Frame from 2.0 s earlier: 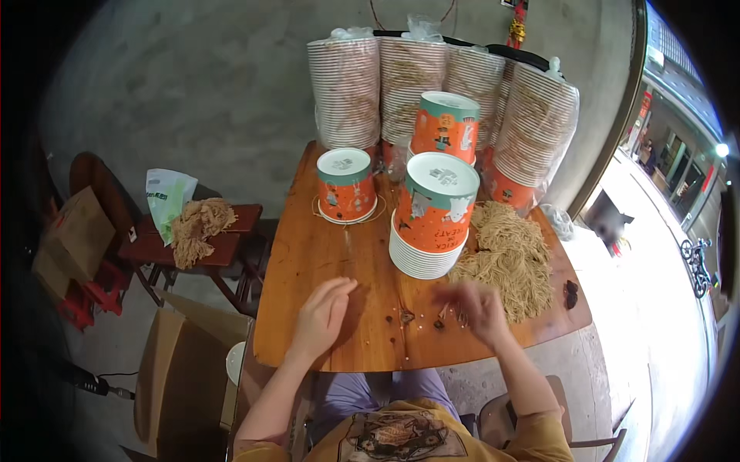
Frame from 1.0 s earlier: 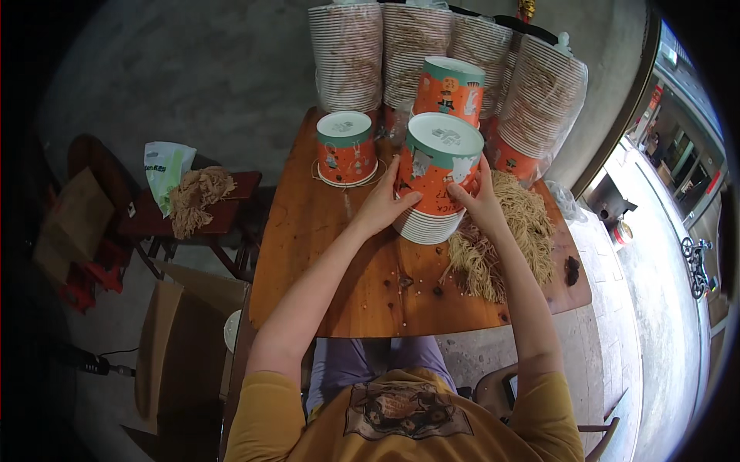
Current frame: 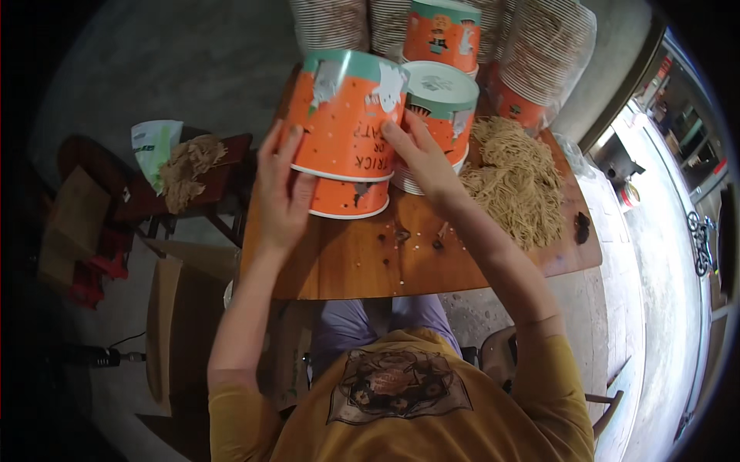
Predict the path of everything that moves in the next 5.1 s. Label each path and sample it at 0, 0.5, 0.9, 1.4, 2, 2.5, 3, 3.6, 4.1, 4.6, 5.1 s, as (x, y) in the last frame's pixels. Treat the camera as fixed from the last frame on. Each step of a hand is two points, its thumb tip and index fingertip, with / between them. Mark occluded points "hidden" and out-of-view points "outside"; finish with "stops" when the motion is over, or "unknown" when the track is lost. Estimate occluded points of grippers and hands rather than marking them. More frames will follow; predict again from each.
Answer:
orange Halloween paper bucket: (345, 115) (412, 10) (345, 119) (298, 160) stops
orange Halloween paper bucket: (345, 196) (391, 109) (294, 159) (286, 116) (337, 250) (378, 254) (377, 249) (377, 249) (377, 249) (367, 228) (369, 233)
piece of tan twine: hidden hidden hidden hidden hidden hidden hidden hidden (489, 262) (478, 272) (454, 262)
left hand: (309, 171)/(299, 130) (393, 113)/(288, 18) (242, 106)/(255, 79) (245, 85)/(253, 80) (269, 182)/(277, 164) (313, 212)/(314, 190) (326, 305)/(316, 298) (338, 254)/(331, 244) (370, 358)/(381, 343) (360, 282)/(363, 273) (340, 302)/(351, 278)
right hand: (383, 126)/(387, 110) (431, 32)/(476, 3) (363, 103)/(304, 136) (387, 199)/(362, 219) (501, 220)/(496, 211) (489, 235)/(492, 226) (460, 273)/(464, 265) (477, 245)/(479, 247) (464, 279)/(471, 276) (446, 290)/(452, 288) (415, 290)/(418, 285)

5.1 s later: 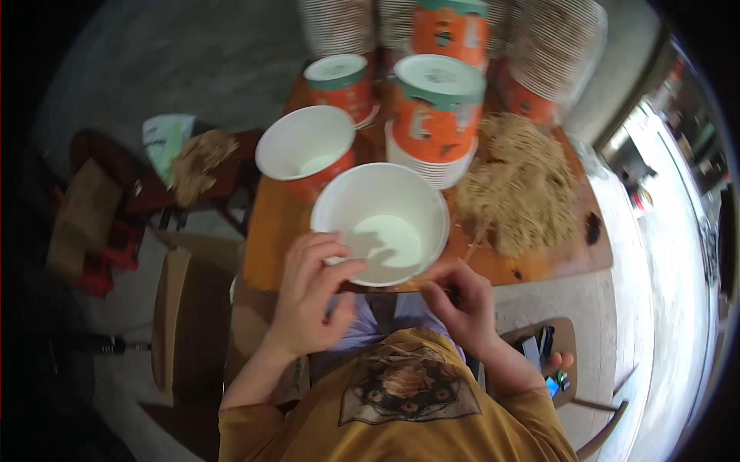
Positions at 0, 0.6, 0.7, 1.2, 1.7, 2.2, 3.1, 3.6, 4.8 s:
orange Halloween paper bucket: (380, 224) (383, 226) (383, 226) (383, 226) (383, 220) (370, 223) (359, 230) (365, 229) (378, 224)
piece of tan twine: (465, 259) (386, 318) (449, 292) (477, 282) (464, 230) (442, 252) (413, 239) (428, 249) (440, 222)
left hand: (345, 292)/(357, 268) (381, 323)/(381, 334) (383, 327)/(379, 340) (393, 327)/(403, 319) (456, 242)/(427, 193) (409, 282)/(419, 237) (371, 291)/(388, 228) (385, 292)/(404, 228) (450, 219)/(446, 224)
right hand: (423, 286)/(426, 280) (395, 327)/(398, 317) (397, 329)/(402, 319) (427, 322)/(434, 315) (471, 231)/(471, 234) (455, 255)/(455, 257) (414, 245)/(423, 239) (421, 249)/(432, 239) (443, 210)/(440, 200)

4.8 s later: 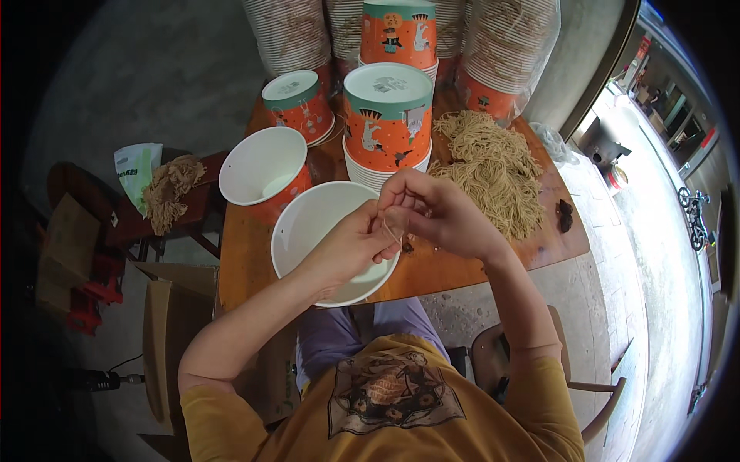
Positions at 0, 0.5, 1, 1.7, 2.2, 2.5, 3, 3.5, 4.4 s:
piece of tan twine: (391, 231) (412, 235) (404, 239) (385, 233) (402, 240) (401, 235) (400, 235) (408, 235) (410, 240)
left hand: (402, 226)/(399, 231) (400, 229)/(402, 237) (398, 231)/(407, 230) (382, 243)/(379, 232) (390, 245)/(388, 225) (393, 240)/(396, 222) (388, 234)/(387, 224) (401, 235)/(397, 230) (404, 236)/(395, 211)
right hand: (391, 219)/(386, 210) (425, 214)/(428, 203) (399, 252)/(406, 251) (394, 240)/(398, 228) (414, 241)/(413, 229) (410, 242)/(412, 232) (410, 238)/(416, 232) (415, 241)/(420, 234) (417, 241)/(420, 235)

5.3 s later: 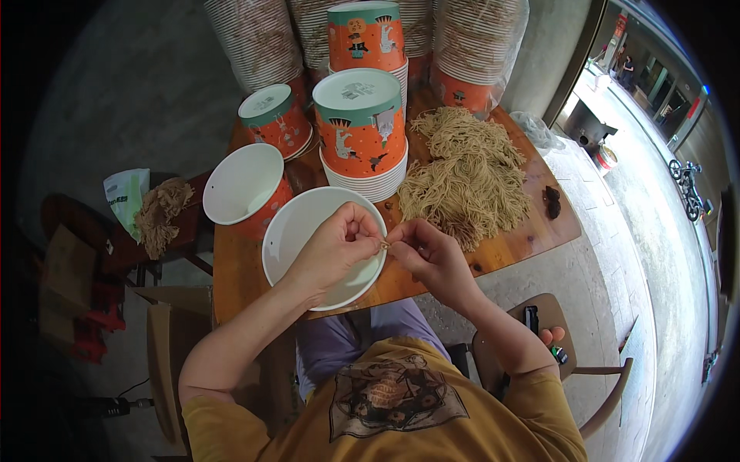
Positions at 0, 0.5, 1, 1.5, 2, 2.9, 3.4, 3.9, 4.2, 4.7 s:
left hand: (380, 244)/(374, 231) (384, 244)/(376, 234) (378, 246)/(376, 240) (382, 250)/(379, 243) (378, 250)/(377, 239) (372, 246)/(374, 245) (370, 240)/(370, 242) (381, 248)/(380, 248) (372, 247)/(369, 247) (358, 232)/(360, 231)

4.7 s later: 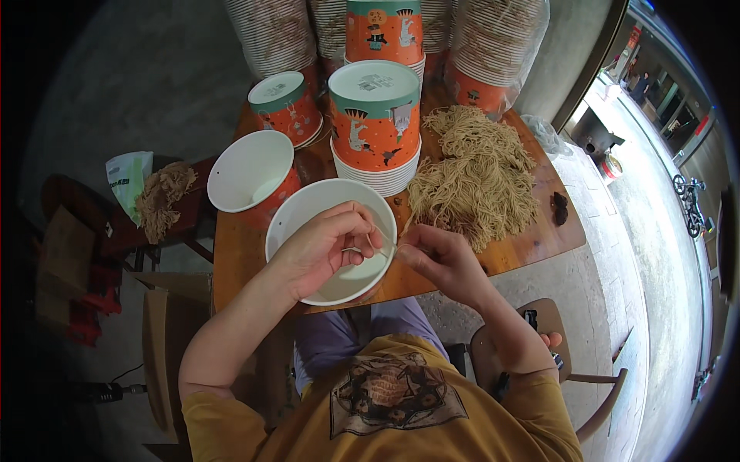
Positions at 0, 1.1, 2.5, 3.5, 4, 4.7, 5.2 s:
piece of tan twine: (388, 241) (411, 238) (406, 232) (407, 235) (396, 240) (404, 238) (406, 237)
left hand: (368, 228)/(371, 226) (403, 225)/(402, 234) (390, 245)/(389, 231) (393, 237)/(392, 229) (385, 238)/(388, 238) (399, 239)/(398, 219) (401, 235)/(402, 215)
right hand: (402, 251)/(405, 251) (426, 221)/(435, 214) (410, 244)/(417, 235) (409, 244)/(416, 236) (399, 248)/(407, 238) (412, 247)/(417, 236) (415, 245)/(419, 230)

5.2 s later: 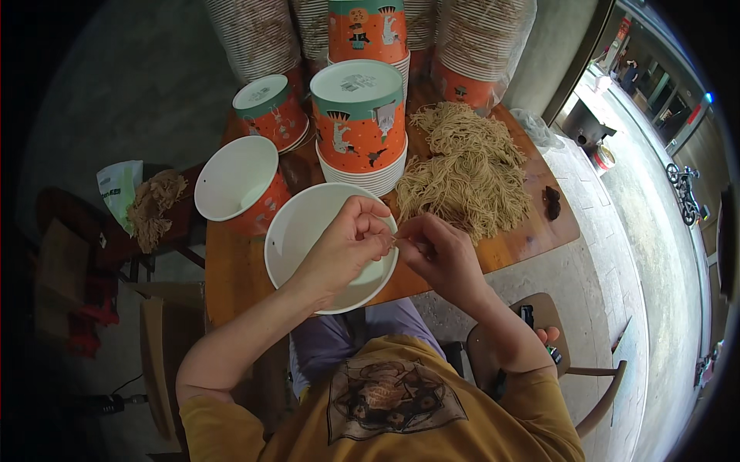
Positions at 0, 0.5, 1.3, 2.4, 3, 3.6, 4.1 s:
left hand: (389, 238)/(389, 217) (387, 248)/(384, 236) (388, 243)/(387, 235) (386, 249)/(382, 235) (380, 251)/(377, 249) (376, 247)/(376, 249) (376, 243)/(375, 247)
right hand: (404, 247)/(407, 232) (404, 236)/(400, 241) (405, 239)/(401, 242) (409, 238)/(403, 240) (410, 242)/(402, 241) (408, 250)/(399, 248) (405, 251)/(405, 252)

